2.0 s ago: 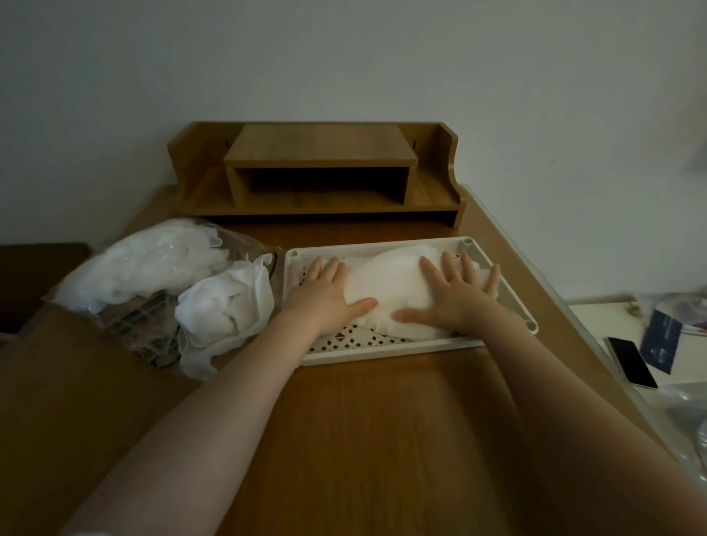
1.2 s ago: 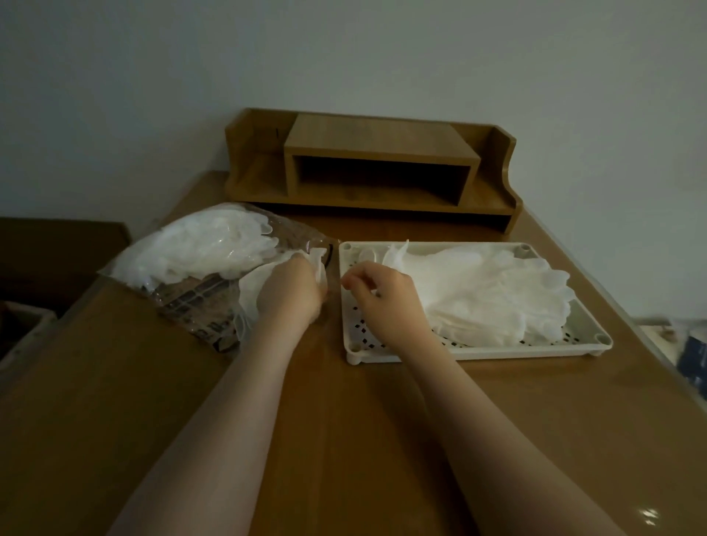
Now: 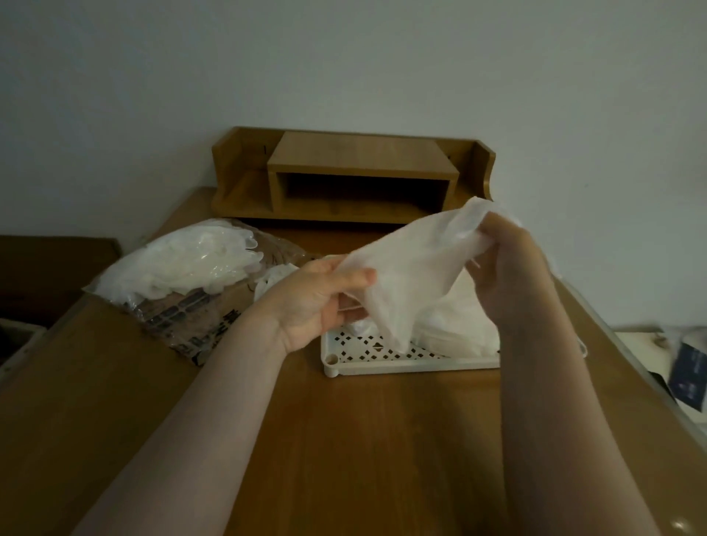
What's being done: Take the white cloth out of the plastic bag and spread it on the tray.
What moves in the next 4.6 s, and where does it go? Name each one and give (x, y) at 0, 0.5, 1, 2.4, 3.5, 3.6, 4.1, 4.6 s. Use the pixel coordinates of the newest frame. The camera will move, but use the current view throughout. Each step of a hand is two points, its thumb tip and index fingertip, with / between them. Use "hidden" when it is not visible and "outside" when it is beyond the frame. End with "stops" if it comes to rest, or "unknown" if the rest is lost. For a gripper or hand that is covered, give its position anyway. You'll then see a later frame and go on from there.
white glove: (418, 263) (528, 280) (503, 285) (461, 290) (437, 312) stops
white glove: (274, 281) (274, 281) (274, 281) (274, 281) (283, 303) (281, 302) (306, 291) (351, 297)
left hand: (380, 279)/(386, 268) (435, 249)/(441, 252) (412, 237)/(416, 236) (382, 251)/(368, 235) (265, 251)/(292, 246) (259, 250)/(286, 248) (308, 260)/(295, 245) (280, 283)/(280, 283)
right hand: (466, 217)/(467, 211) (592, 236)/(595, 256) (540, 263)/(538, 273) (499, 245)/(520, 233) (278, 321)/(288, 318) (279, 316)/(292, 314) (328, 259)/(325, 267) (370, 237)/(360, 240)

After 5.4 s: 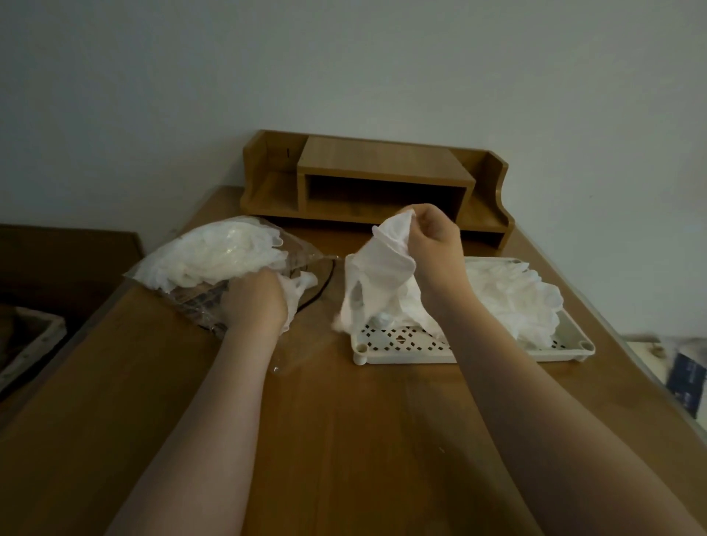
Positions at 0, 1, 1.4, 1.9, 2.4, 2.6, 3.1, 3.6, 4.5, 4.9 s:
white glove: (381, 271) (527, 313) (519, 292) (473, 292) (478, 293) (478, 293) (478, 293) (478, 293) hidden hidden
white glove: (294, 293) (267, 302) (267, 302) (267, 302) (267, 302) (267, 302) (267, 302) (293, 315) (423, 268) (469, 267)
left hand: (279, 281)/(263, 288) (468, 261)/(468, 256) (447, 255)/(445, 250) (412, 251)/(404, 230) (457, 301)/(424, 267) (457, 314)/(405, 264) (344, 243)/(347, 219) (292, 255)/(313, 250) (388, 278)/(392, 269) (450, 292)/(439, 247)
right hand: (406, 218)/(392, 220) (555, 294)/(523, 301) (531, 263)/(532, 275) (488, 244)/(489, 225) (452, 311)/(457, 270) (465, 327)/(474, 269) (362, 279)/(358, 276) (319, 281)/(313, 272) (468, 240)/(446, 233) (510, 238)/(489, 231)

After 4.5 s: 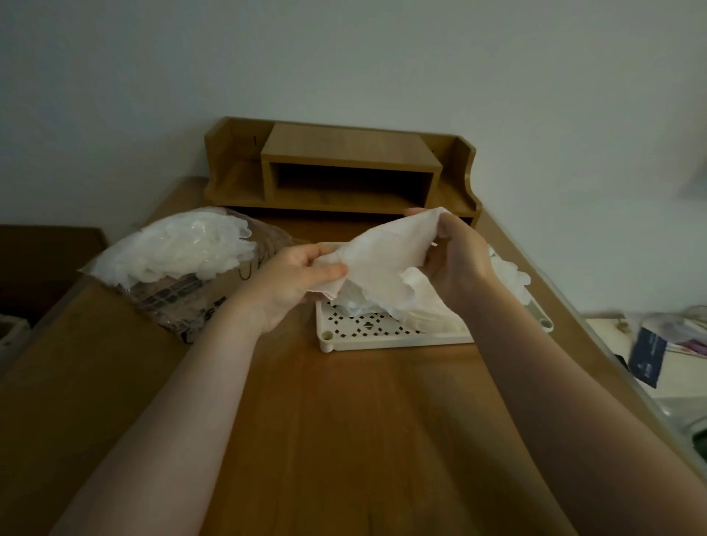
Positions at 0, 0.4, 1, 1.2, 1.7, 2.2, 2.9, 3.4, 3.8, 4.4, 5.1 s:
white glove: (387, 254) (434, 252) (480, 262) (489, 267) (473, 268) (455, 274) (461, 287) (465, 279) (465, 314) (475, 291) (483, 273)
left hand: (350, 266)/(354, 256) (410, 277)/(400, 233) (425, 257)/(450, 268) (431, 240)/(451, 263) (427, 239)/(457, 217) (400, 241)/(448, 191) (433, 248)/(441, 256) (445, 200)/(465, 218) (437, 211)/(451, 224) (456, 192)/(446, 230) (413, 223)/(399, 251)
right hand: (428, 225)/(406, 218) (469, 221)/(449, 215) (509, 223)/(505, 226) (532, 224)/(492, 220) (527, 225)/(500, 261) (488, 265)/(477, 268) (490, 320)/(471, 299) (474, 277)/(468, 287) (468, 260)/(452, 265) (470, 221)/(460, 242) (494, 260)/(484, 277)

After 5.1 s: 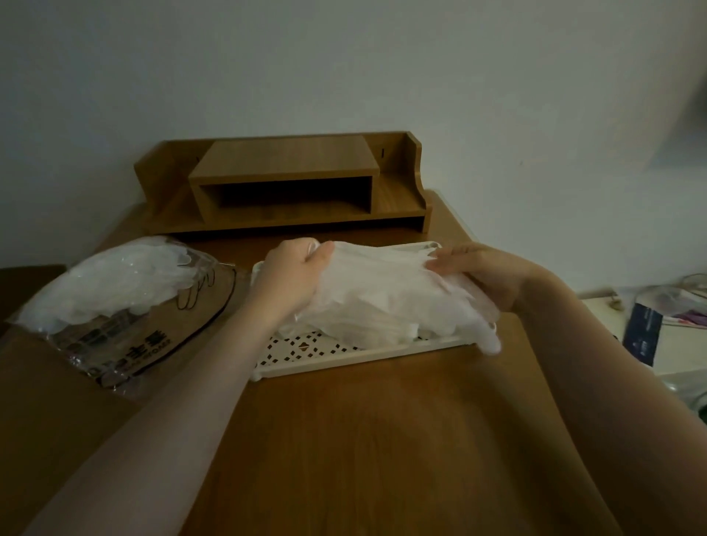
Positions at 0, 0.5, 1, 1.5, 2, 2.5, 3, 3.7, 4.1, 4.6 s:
white glove: (398, 285) (377, 284) (367, 293) (367, 293) (367, 293) (367, 293) (367, 293) (367, 293) (367, 293) hidden
clear plastic bag: (127, 311) (127, 311) (127, 311) (127, 311) (127, 311) (98, 303) (115, 301) (141, 326) (166, 319) (145, 303)
bunch of white gloves: (107, 284) (107, 284) (107, 284) (107, 284) (107, 284) (107, 284) (98, 290) (166, 323) (169, 318) (138, 314)
white glove: hidden hidden hidden hidden hidden hidden hidden hidden (238, 295) (283, 303)
left hand: (331, 238)/(316, 269) (309, 243)/(289, 247) (366, 273)/(366, 257) (363, 327)/(319, 262) (208, 287)/(207, 273) (112, 250)/(136, 245) (88, 256)/(104, 242) (203, 278)/(210, 249) (257, 307)/(233, 265) (209, 298)/(220, 253)
right hand: (416, 268)/(409, 286) (407, 245)/(419, 263) (353, 285)/(355, 259) (371, 314)/(396, 255) (213, 286)/(223, 301) (191, 295)/(180, 252) (148, 286)/(151, 276) (249, 296)/(248, 300) (250, 280)/(251, 291) (327, 231)/(310, 239)

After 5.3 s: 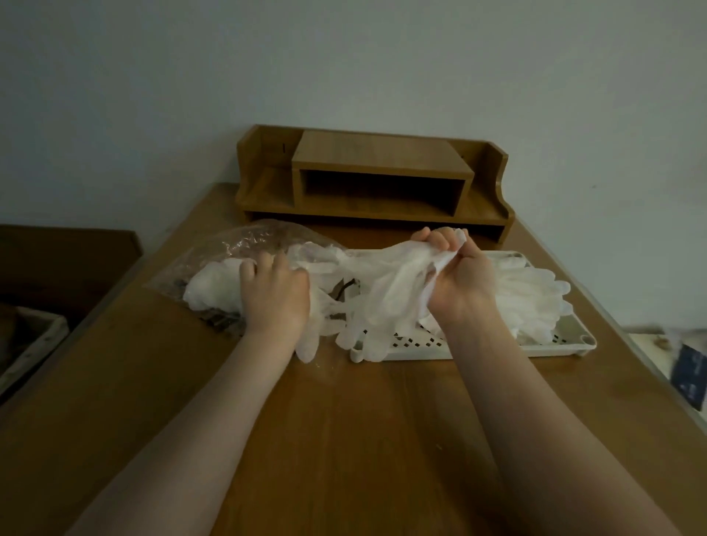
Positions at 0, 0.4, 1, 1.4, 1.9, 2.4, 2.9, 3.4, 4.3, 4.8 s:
white glove: (398, 285) (435, 279) (433, 270) (456, 253) (508, 293) (540, 266) (558, 289) (545, 267) (490, 264) (494, 288)
white glove: hidden hidden (320, 290) (308, 302) stops
left hand: (289, 281)/(295, 274) (413, 266)/(387, 218) (271, 243)/(281, 257) (380, 229)/(354, 171) (441, 213)/(458, 220) (506, 181)/(556, 175) (531, 239)/(511, 232) (482, 211)/(482, 222) (417, 263)/(422, 267) (476, 255)/(474, 240)
right hand: (455, 228)/(461, 245) (456, 225)/(481, 249) (482, 216)/(490, 226) (489, 211)/(507, 220) (535, 206)/(525, 229) (520, 207)/(483, 213) (505, 208)/(497, 240) (569, 251)/(516, 248) (503, 288)/(487, 276) (468, 266)/(468, 261)

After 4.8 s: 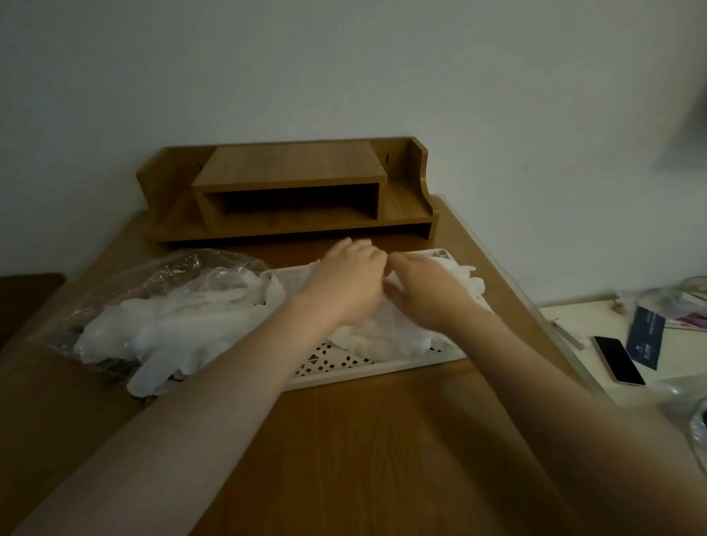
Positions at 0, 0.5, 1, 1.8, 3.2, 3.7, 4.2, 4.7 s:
white glove: (204, 335) (204, 335) (251, 347) (318, 287) (386, 274) (388, 260) (396, 297) (391, 292)
left hand: (381, 265)/(384, 247) (363, 314)/(355, 272) (264, 290)/(279, 286) (319, 280)/(313, 259) (401, 218)/(393, 221) (345, 213)/(359, 215) (368, 255)/(370, 264) (320, 272)/(336, 273)
right hand: (377, 277)/(381, 270) (379, 302)/(398, 265) (274, 322)/(268, 312) (315, 227)/(324, 242) (394, 259)/(360, 260) (395, 230)/(376, 248) (400, 297)/(403, 301) (406, 264)/(410, 262)

